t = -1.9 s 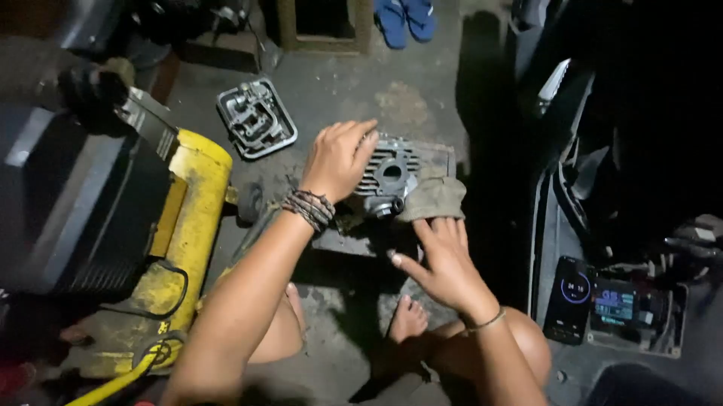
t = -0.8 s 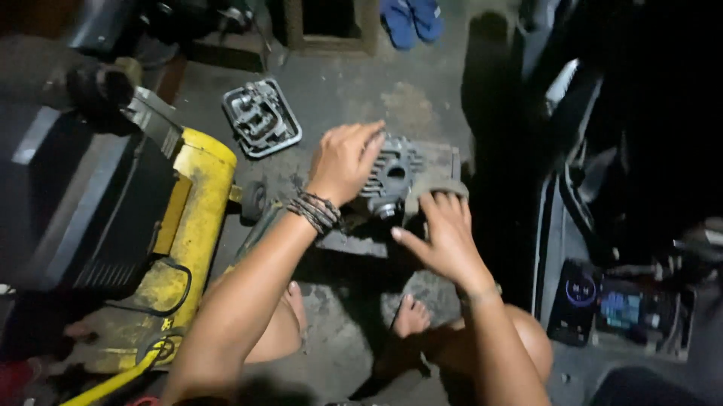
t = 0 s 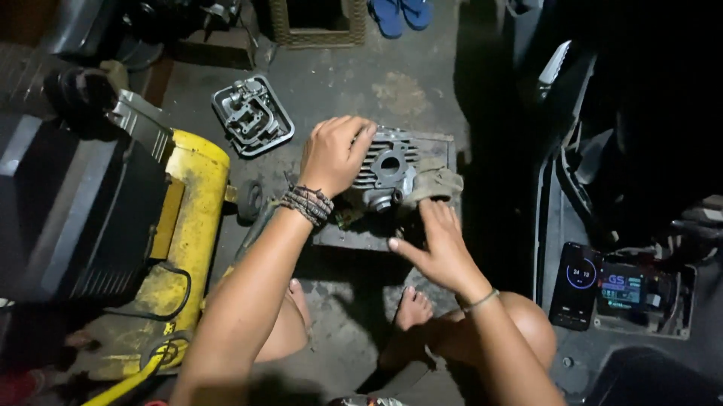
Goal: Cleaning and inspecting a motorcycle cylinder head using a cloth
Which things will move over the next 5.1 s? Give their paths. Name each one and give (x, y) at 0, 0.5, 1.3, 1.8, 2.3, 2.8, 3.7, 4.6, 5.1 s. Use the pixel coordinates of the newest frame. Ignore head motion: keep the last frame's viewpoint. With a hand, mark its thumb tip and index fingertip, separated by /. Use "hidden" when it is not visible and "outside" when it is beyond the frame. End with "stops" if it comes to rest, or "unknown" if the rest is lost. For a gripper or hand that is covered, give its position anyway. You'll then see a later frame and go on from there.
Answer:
right hand: (391, 244)/(418, 199) (386, 243)/(415, 221) (377, 242)/(400, 217) (389, 230)/(416, 207) (378, 236)/(402, 213) (404, 227)/(422, 202) (394, 233)/(412, 198) (379, 254)/(406, 215) (385, 250)/(412, 225)

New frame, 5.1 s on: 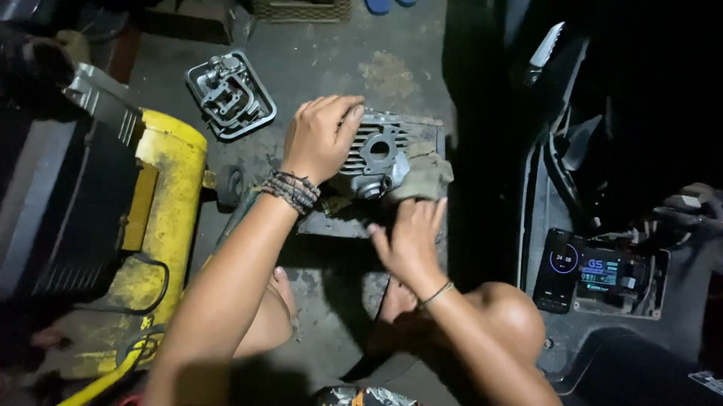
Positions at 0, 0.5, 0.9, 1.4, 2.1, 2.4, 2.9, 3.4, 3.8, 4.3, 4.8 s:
grey-beige cloth rag: (421, 179) (460, 160) (464, 161) (407, 169) (407, 172) (411, 170) (407, 170) (406, 170) (410, 170) (400, 163) (401, 172)
right hand: (371, 232)/(399, 206) (468, 193)/(481, 155) (495, 175)/(494, 159) (389, 181)/(396, 173) (397, 186)/(403, 174) (400, 183)/(407, 159) (397, 183)/(409, 157) (393, 189)/(406, 157) (403, 174)/(402, 156) (390, 168)/(405, 158) (385, 194)/(409, 164)

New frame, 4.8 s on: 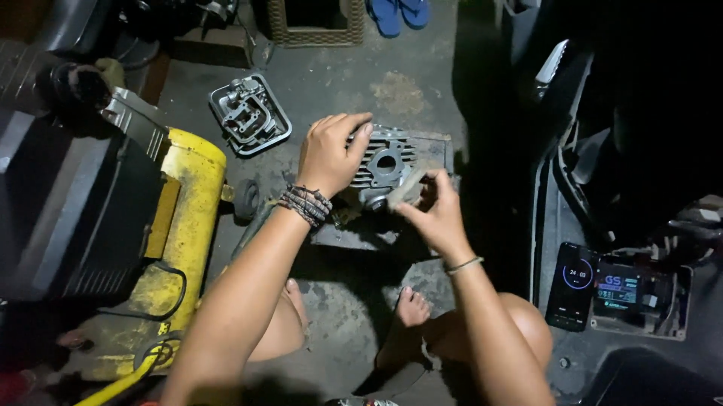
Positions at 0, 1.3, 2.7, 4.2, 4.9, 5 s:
grey-beige cloth rag: (409, 187) (423, 193) (416, 212) (405, 216) (417, 202) (422, 199)
right hand: (393, 208)/(417, 179) (421, 193)/(406, 199) (455, 177)/(404, 190) (444, 187)/(388, 196) (384, 227)/(402, 217) (379, 252)/(405, 233)

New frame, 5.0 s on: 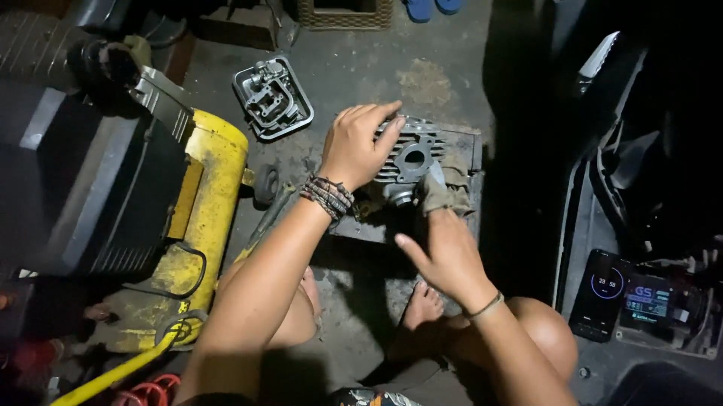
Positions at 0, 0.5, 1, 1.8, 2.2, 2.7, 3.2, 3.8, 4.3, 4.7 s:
grey-beige cloth rag: (446, 193) (445, 196) (441, 182) (443, 195) (442, 200) (440, 201) (439, 194) (454, 196) (437, 203) (427, 210)
right hand: (399, 245)/(427, 227) (397, 245)/(431, 226) (406, 211)/(443, 187) (397, 246)/(438, 213) (392, 242)/(435, 215) (392, 221)/(443, 210) (397, 223)/(438, 206) (444, 210)/(450, 184) (389, 231)/(419, 235) (383, 245)/(401, 227)

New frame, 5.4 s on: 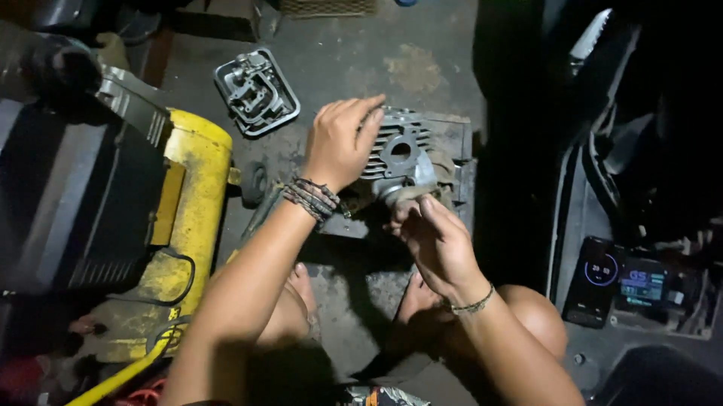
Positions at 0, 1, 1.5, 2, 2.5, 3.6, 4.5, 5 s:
grey-beige cloth rag: (420, 193) (427, 194) (427, 191) (423, 192) (426, 191) (436, 192) (442, 176) (435, 180)
right hand: (430, 199)/(425, 213) (446, 196)/(434, 205) (452, 188)/(434, 204) (464, 189)/(443, 206) (473, 169)/(445, 197) (378, 235)/(411, 230) (391, 214)/(441, 195) (392, 239)/(422, 195)

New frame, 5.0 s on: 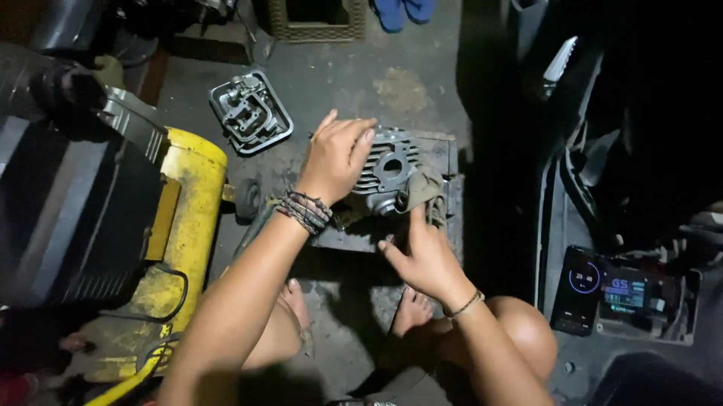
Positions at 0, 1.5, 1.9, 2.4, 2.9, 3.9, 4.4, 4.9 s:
grey-beige cloth rag: (425, 191) (429, 190) (424, 199) (432, 188) (422, 194) (420, 193) (443, 188) (423, 190)
right hand: (384, 249)/(413, 205) (378, 233)/(423, 210) (379, 249)/(416, 227) (392, 223)/(429, 209) (376, 236)/(413, 215) (391, 220)/(421, 194) (423, 209)/(432, 178) (400, 228)/(417, 213)

